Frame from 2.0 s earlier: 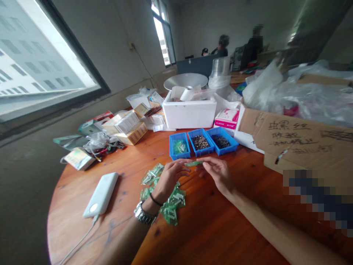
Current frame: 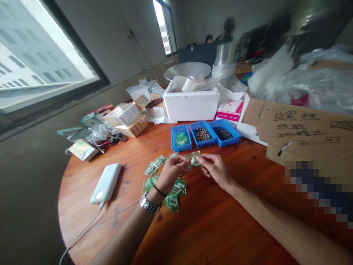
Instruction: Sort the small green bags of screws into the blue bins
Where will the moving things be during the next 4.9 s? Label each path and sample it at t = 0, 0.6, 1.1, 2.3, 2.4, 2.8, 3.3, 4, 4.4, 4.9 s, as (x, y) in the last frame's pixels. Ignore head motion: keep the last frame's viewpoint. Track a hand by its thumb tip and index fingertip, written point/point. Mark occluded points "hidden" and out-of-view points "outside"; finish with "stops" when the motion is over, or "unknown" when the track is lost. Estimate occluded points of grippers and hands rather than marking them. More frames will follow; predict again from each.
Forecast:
small green bag of screws: (192, 160) (191, 149) (181, 139) hidden hidden hidden hidden hidden hidden hidden
small green bag of screws: hidden hidden hidden (194, 160) (195, 159) (193, 157) (181, 137) hidden hidden hidden
small green bag of screws: (151, 169) (151, 169) (151, 169) (151, 169) (151, 169) (151, 169) (151, 169) (153, 159) (193, 157) (197, 155)
left hand: (193, 160)/(187, 164) (188, 152)/(187, 152) (178, 134)/(179, 135) (196, 160)/(190, 165) (195, 160)/(190, 164) (193, 158)/(193, 160) (179, 136)/(179, 136) (156, 161)/(158, 162) (197, 157)/(193, 160) (195, 158)/(196, 160)
right hand: (196, 157)/(195, 163) (199, 160)/(192, 153) (198, 160)/(195, 154) (196, 157)/(199, 167) (197, 157)/(198, 164) (200, 161)/(192, 156) (201, 158)/(198, 145) (200, 159)/(197, 154) (196, 158)/(194, 161) (199, 159)/(194, 156)

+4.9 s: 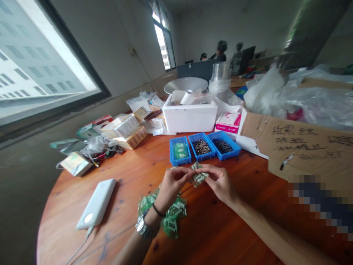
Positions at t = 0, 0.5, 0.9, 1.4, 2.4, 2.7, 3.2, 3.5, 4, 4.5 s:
small green bag of screws: (199, 175) (181, 152) hidden hidden hidden hidden hidden hidden hidden hidden
small green bag of screws: (172, 175) (172, 175) (172, 175) (175, 172) (194, 174) (180, 152) hidden hidden hidden hidden
small green bag of screws: hidden hidden hidden hidden hidden hidden hidden hidden (161, 195) (186, 183)
left hand: (195, 174)/(196, 176) (177, 147)/(180, 147) (168, 171)/(175, 169) (169, 176)/(171, 176) (193, 178)/(191, 174) (179, 151)/(180, 148) (172, 164)/(174, 164) (170, 184)/(170, 179) (162, 195)/(163, 193) (185, 179)/(182, 183)
right hand: (200, 175)/(195, 172) (202, 173)/(198, 162) (202, 173)/(198, 165) (201, 173)/(198, 173) (200, 178)/(193, 173) (203, 174)/(197, 163) (202, 173)/(198, 169) (202, 175)/(198, 172) (201, 175)/(198, 174) (193, 180)/(191, 179)

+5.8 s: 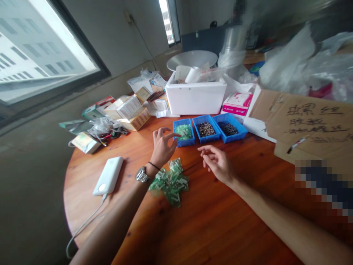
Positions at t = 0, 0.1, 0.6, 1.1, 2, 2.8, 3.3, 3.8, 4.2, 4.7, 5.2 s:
small green bag of screws: (175, 166) (175, 166) (175, 166) (196, 159) (184, 133) hidden hidden hidden hidden hidden hidden
small green bag of screws: hidden hidden hidden hidden hidden hidden (175, 179) (191, 160) (188, 148) (182, 133) hidden
left hand: (176, 139)/(180, 138) (176, 150)/(176, 147) (173, 162)/(171, 163) (197, 150)/(192, 147) (183, 130)/(185, 129) (180, 181)/(175, 173) (181, 178)/(183, 175) (189, 156)/(189, 156) (189, 150)/(188, 149) (179, 138)/(181, 135) (177, 177)/(170, 176)
right hand: (202, 156)/(198, 151) (202, 155)/(198, 152) (201, 156)/(198, 155) (197, 156)/(197, 161) (203, 155)/(199, 144) (202, 156)/(201, 150) (195, 167)/(193, 167) (198, 156)/(200, 158) (198, 161)/(194, 152) (200, 158)/(196, 150) (200, 158)/(197, 156)

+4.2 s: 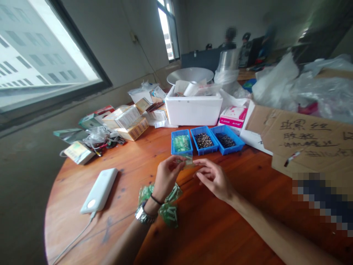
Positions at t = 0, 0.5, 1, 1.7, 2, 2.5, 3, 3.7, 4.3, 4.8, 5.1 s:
small green bag of screws: (186, 160) (181, 144) hidden hidden hidden hidden hidden hidden hidden hidden hidden
small green bag of screws: (174, 193) (174, 193) (170, 194) (193, 171) (192, 171) (182, 141) hidden hidden hidden hidden hidden
small green bag of screws: hidden hidden hidden hidden hidden (158, 189) (158, 189) (189, 170) (196, 170) (179, 131) (178, 131)
left hand: (188, 162)/(187, 161) (178, 148)/(180, 146) (175, 191)/(168, 190) (194, 172)/(188, 173) (193, 169)/(192, 168) (182, 133)/(182, 132) (169, 164)/(166, 163) (188, 169)/(181, 172) (191, 168)/(193, 168) (178, 129)/(178, 129) (178, 133)/(179, 136)
right hand: (197, 173)/(193, 164) (199, 171)/(195, 162) (199, 171)/(196, 169) (197, 170)/(195, 171) (198, 172)/(193, 170) (198, 170)/(193, 167) (198, 170)/(194, 170) (194, 174)/(193, 174) (201, 171)/(193, 166) (198, 170)/(194, 160) (198, 171)/(193, 161)

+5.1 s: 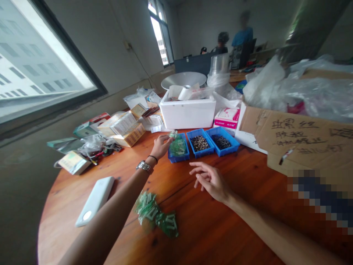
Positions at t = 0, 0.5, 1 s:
small green bag of screws: (174, 136) (178, 142) (178, 142)
left hand: (174, 138)/(175, 142) (156, 195)/(153, 193) (147, 208)/(147, 203)
right hand: (195, 176)/(190, 166) (195, 177)/(192, 176) (195, 178)/(192, 180)

